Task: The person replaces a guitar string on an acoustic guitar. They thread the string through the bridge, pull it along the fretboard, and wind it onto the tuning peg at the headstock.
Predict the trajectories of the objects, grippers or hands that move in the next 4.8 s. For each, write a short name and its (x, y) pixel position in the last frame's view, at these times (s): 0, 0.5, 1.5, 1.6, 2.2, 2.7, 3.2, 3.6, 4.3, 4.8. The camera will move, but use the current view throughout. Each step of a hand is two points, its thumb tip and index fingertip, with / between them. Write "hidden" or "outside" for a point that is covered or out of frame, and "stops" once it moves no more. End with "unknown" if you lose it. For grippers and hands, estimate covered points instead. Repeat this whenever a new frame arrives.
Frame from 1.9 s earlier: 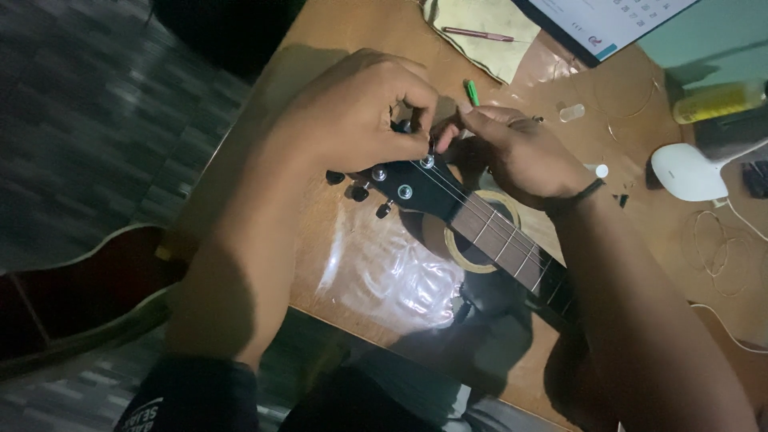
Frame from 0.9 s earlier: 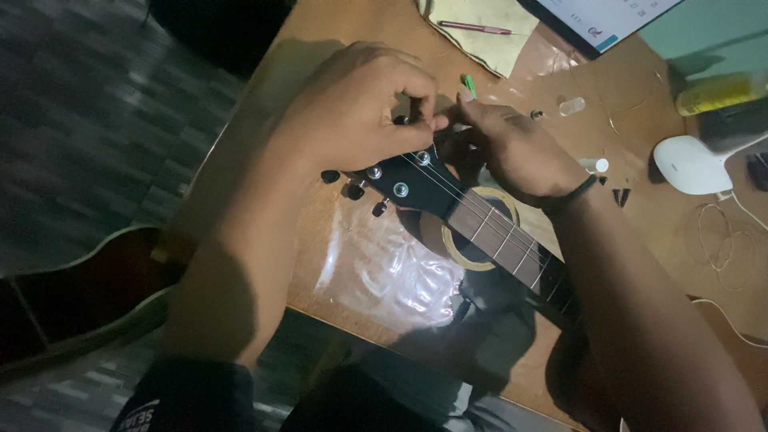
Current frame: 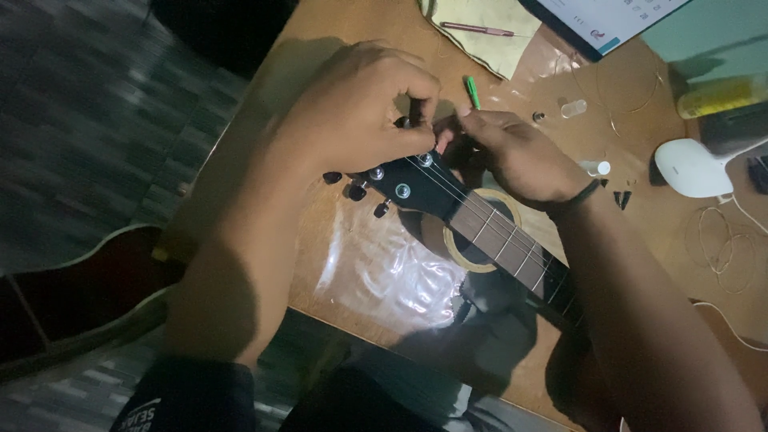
right hand: (464, 108)/(442, 154) (465, 111)/(438, 144) (471, 100)/(440, 152) (475, 102)/(438, 148) (471, 100)/(436, 147) (462, 108)/(441, 155) (462, 113)/(438, 146) (437, 155)/(432, 146) (444, 162)/(424, 140) (442, 129)/(436, 152)

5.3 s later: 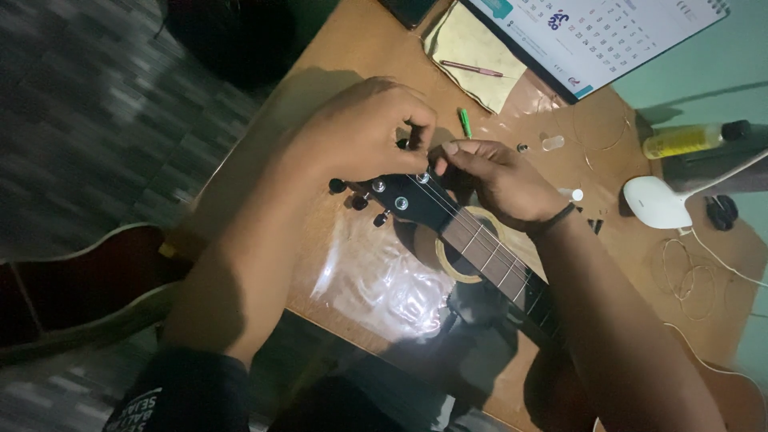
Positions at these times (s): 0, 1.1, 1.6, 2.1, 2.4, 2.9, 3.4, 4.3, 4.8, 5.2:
right hand: (446, 149)/(439, 174) (432, 170)/(425, 167) (431, 162)/(420, 163) (422, 155)/(418, 165) (435, 164)/(431, 171) (436, 164)/(424, 162) (432, 160)/(424, 166) (428, 157)/(426, 174) (432, 175)/(419, 163) (425, 159)/(418, 162)

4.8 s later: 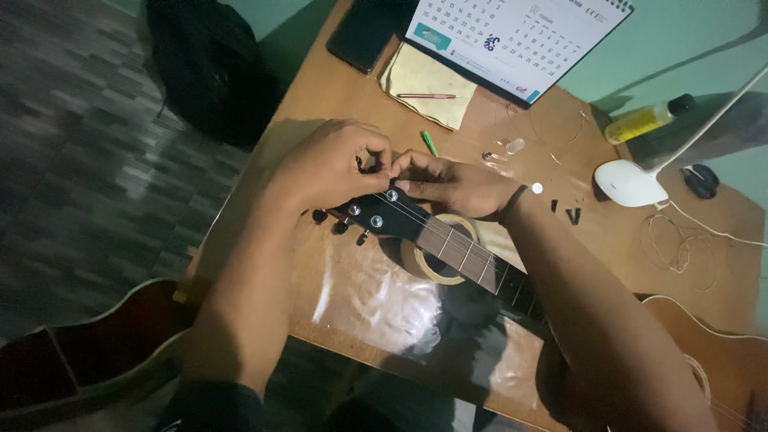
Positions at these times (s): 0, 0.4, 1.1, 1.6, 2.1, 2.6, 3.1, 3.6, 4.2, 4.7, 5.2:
guitar string fitted to the guitar: (427, 217) (426, 219) (425, 220) (424, 220) (563, 311) (614, 334) stops
thin loose guitar string: (696, 264) (696, 264) (696, 264) (696, 264) (696, 264) (696, 264) (696, 264) (696, 264) (665, 241) (704, 275) outside
left hand: (394, 170)/(378, 181) (394, 168)/(372, 177) (400, 165)/(370, 178) (397, 168)/(370, 179) (388, 183)/(376, 181) (397, 202)/(401, 169) (602, 393)/(626, 338) (734, 375)/(732, 335) (703, 269)/(685, 265) (746, 294)/(745, 283) outside
right hand: (402, 192)/(391, 185) (394, 180)/(390, 184) (402, 198)/(384, 197) (383, 167)/(377, 180) (453, 258)/(452, 226) (645, 351)/(641, 347) outside/(697, 406) outside/(703, 412) outside/(663, 417) outside outside

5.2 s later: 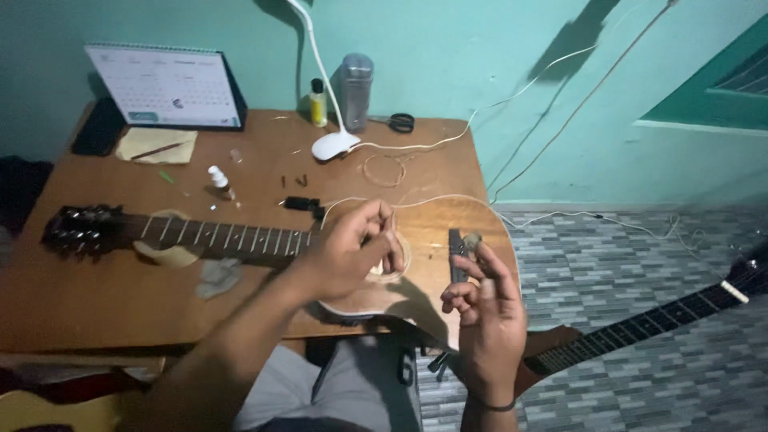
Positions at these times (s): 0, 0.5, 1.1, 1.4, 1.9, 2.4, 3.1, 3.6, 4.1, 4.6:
thin loose guitar string: (426, 246) (355, 302) (394, 174) hidden hidden hidden (420, 175) (404, 161) (358, 257) (341, 346)
coiled bronze guitar string: (384, 169) (384, 169) (381, 170) (390, 174) (386, 151) (398, 160) (368, 180) stops
left hand: (397, 236)/(391, 244) (310, 325)/(312, 334) (332, 294)/(332, 297) (305, 295)/(300, 302) (297, 292)/(296, 297) (353, 309)/(358, 297) (348, 291)/(345, 290) (339, 289)/(343, 285) (294, 266)/(323, 249) (239, 334)/(308, 335)
right hand: (481, 281)/(478, 252) (383, 302)/(377, 296) (372, 165)/(369, 175) (379, 172)/(385, 172) (394, 136)/(396, 149) (398, 163)/(401, 173) (418, 192)/(417, 184) (412, 163)/(413, 151) (409, 272)/(409, 252) (393, 337)/(396, 328)

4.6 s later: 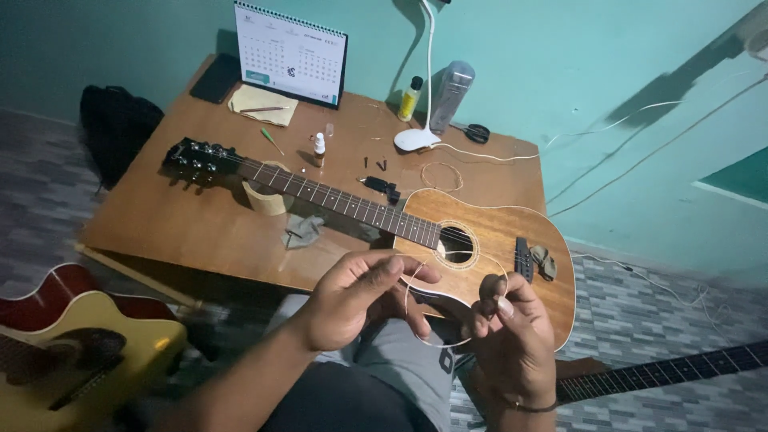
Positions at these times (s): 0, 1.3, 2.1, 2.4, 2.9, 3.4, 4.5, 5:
thin loose guitar string: (454, 300) (454, 295) (441, 296) (431, 296) (438, 300) (422, 303) (434, 306) (427, 307)
left hand: (397, 261)/(438, 281) (418, 303)/(417, 289) (426, 298)/(397, 288) (414, 299)/(406, 278) (419, 310)/(432, 306) (415, 301)/(394, 288) (389, 290)/(430, 266) (398, 319)/(405, 306)
right hand: (498, 304)/(500, 298) (517, 300)/(522, 316) (500, 318)/(497, 330) (501, 304)/(499, 322) (494, 302)/(489, 318) (461, 299)/(452, 316) (509, 281)/(498, 286) (508, 279)/(496, 284)

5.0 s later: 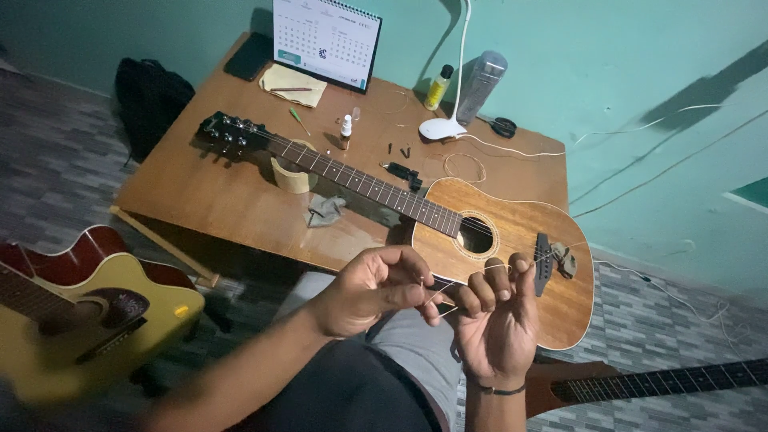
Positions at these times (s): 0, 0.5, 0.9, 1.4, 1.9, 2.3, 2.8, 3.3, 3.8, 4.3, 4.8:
thin loose guitar string: (450, 288) (440, 298) (436, 300) (436, 299) (421, 281) (414, 282) (429, 276) (434, 252) (416, 268) (409, 252) (375, 220)
left hand: (422, 296)/(429, 284) (429, 295)/(437, 302) (416, 289)/(431, 291) (433, 319)/(436, 309) (409, 307)/(421, 326) (377, 249)/(391, 296) (389, 243)/(398, 264) (392, 233)/(400, 248) (393, 244)/(387, 251) (370, 221)/(367, 235) (291, 178)/(293, 190)
right hand: (532, 268)/(520, 271) (523, 270)/(514, 273) (534, 271)/(524, 268) (497, 269)/(489, 269) (504, 270)/(495, 269) (506, 274)/(494, 281) (493, 281)/(493, 293) (474, 268)/(474, 274) (472, 271)/(459, 275) (485, 268)/(470, 272) (450, 301)/(441, 304)

